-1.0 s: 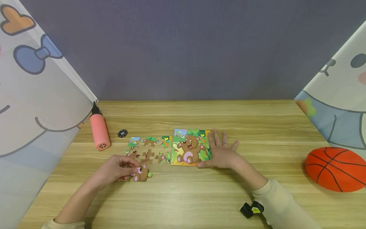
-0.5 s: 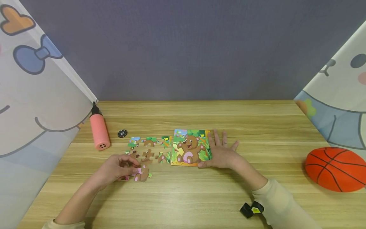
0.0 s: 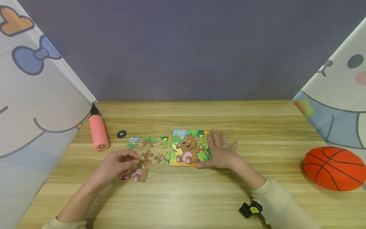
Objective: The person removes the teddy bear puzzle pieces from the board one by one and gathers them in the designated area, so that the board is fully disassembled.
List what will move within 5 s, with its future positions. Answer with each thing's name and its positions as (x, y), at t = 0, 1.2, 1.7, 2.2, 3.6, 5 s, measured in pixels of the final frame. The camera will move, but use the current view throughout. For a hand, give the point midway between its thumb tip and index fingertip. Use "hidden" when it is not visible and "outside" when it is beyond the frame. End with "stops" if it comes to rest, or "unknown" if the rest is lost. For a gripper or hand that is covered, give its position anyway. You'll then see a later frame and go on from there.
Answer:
left hand: (136, 164) (169, 158) (185, 159) (193, 158) (201, 154) (195, 150)

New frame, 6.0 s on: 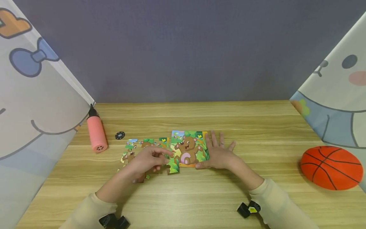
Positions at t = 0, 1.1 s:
green leafy corner puzzle piece: (173, 166) (160, 174)
left hand: (168, 161) (157, 170)

